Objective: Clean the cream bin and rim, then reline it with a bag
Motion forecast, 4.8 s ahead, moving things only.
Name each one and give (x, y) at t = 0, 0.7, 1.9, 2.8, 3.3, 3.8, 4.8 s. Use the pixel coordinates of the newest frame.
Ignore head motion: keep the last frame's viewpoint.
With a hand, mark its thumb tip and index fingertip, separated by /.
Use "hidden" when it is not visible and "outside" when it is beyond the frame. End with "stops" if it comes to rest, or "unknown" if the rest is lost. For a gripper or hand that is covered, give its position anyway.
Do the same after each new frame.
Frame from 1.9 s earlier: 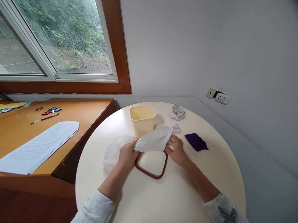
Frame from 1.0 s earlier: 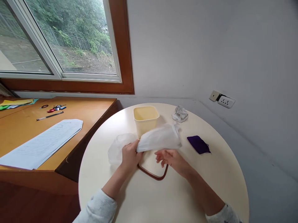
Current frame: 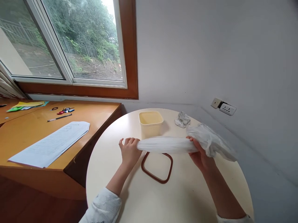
translucent white plastic bag: (179, 145) (193, 87) (178, 94) (151, 104) (153, 114) (155, 128) (157, 132)
left hand: (139, 145)/(140, 144) (140, 142)/(136, 133) (140, 142)/(137, 134) (140, 143)/(137, 135) (136, 134)/(133, 130) (145, 121)/(143, 121) unknown
right hand: (193, 139)/(195, 138) (219, 71)/(219, 74) (193, 83)/(194, 85) (151, 98)/(153, 96) unknown

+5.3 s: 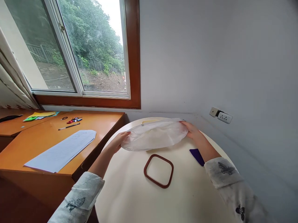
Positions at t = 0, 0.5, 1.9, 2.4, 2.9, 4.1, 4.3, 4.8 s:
translucent white plastic bag: (155, 134) (155, 138) (160, 143) (161, 146) (159, 148) stops
left hand: (132, 132)/(133, 133) (138, 126)/(141, 126) (153, 129)/(150, 122) (150, 123)/(149, 126) unknown
right hand: (178, 122)/(179, 123) (166, 128)/(163, 130) unknown

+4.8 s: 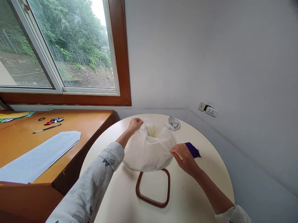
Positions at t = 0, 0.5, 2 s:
left hand: (145, 121)/(143, 122) (150, 144)/(139, 124) (156, 155)/(146, 132)
right hand: (173, 153)/(171, 155) (166, 152)/(164, 154) (169, 133)/(160, 135)

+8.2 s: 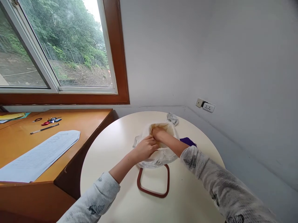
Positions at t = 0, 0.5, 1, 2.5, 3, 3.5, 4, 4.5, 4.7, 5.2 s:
translucent white plastic bag: (157, 150) (158, 150) (158, 147) (140, 137) (139, 137) (140, 137) (139, 135) stops
cream plastic bin: (159, 142) (159, 142) (157, 138) (141, 129) (140, 131) (141, 132) (141, 130) stops
brown square bin rim: (154, 178) (154, 178) (154, 178) (154, 178) (154, 178) (154, 178) (154, 178) (156, 181) (162, 183) (153, 139)
left hand: (158, 148)/(155, 152) (156, 147)/(155, 150) (155, 141)/(153, 143) (139, 133)/(123, 117) unknown
right hand: (150, 136)/(150, 133) (151, 138)/(151, 135) (153, 131)/(153, 132) (153, 119)/(155, 113) (152, 123)/(153, 118) (153, 126)/(153, 120) (161, 134)/(160, 134) (163, 164)/(165, 165) (165, 164)/(168, 165) (162, 127)/(163, 129)

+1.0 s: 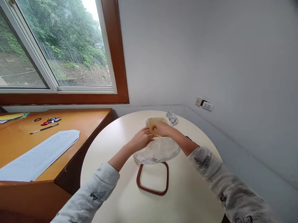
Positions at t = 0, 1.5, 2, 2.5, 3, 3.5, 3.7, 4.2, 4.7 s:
translucent white plastic bag: (157, 145) (139, 136) (139, 135) (140, 136) (139, 133) stops
cream plastic bin: (157, 136) (140, 128) (140, 130) (141, 131) (141, 129) stops
brown square bin rim: (153, 176) (153, 176) (153, 176) (153, 176) (153, 176) (155, 179) (162, 180) (153, 138) (142, 119)
left hand: (155, 139)/(153, 142) (139, 132)/(122, 116) unknown
right hand: (153, 129)/(152, 131) (153, 118)/(155, 112) (151, 122)/(153, 117) (153, 125)/(153, 119) (161, 133)/(159, 133) (163, 163)/(164, 164) (165, 162)/(167, 163) (162, 125)/(162, 128) (155, 117)/(155, 113)

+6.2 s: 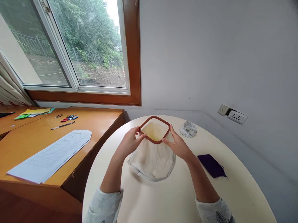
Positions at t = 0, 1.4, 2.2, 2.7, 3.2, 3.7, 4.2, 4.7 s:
translucent white plastic bag: (153, 154) (153, 154) (153, 166) stops
cream plastic bin: (154, 141) (154, 141) (154, 148) stops
brown square bin rim: (154, 129) (154, 131) (154, 139) (154, 139) (154, 141) (153, 139) stops
left hand: (146, 133)/(145, 132) (145, 135)/(145, 134) (148, 138)/(147, 128) (150, 140)/(148, 130) (151, 139)/(149, 128) (149, 129)/(151, 130) (150, 128)/(151, 130) (150, 123)/(149, 126)
right hand: (163, 138)/(172, 124) (167, 133)/(167, 125) (167, 137)/(164, 128) (168, 137)/(163, 130) (166, 138)/(162, 131) (163, 133)/(160, 131) (162, 133)/(159, 129) (163, 130)/(162, 122)

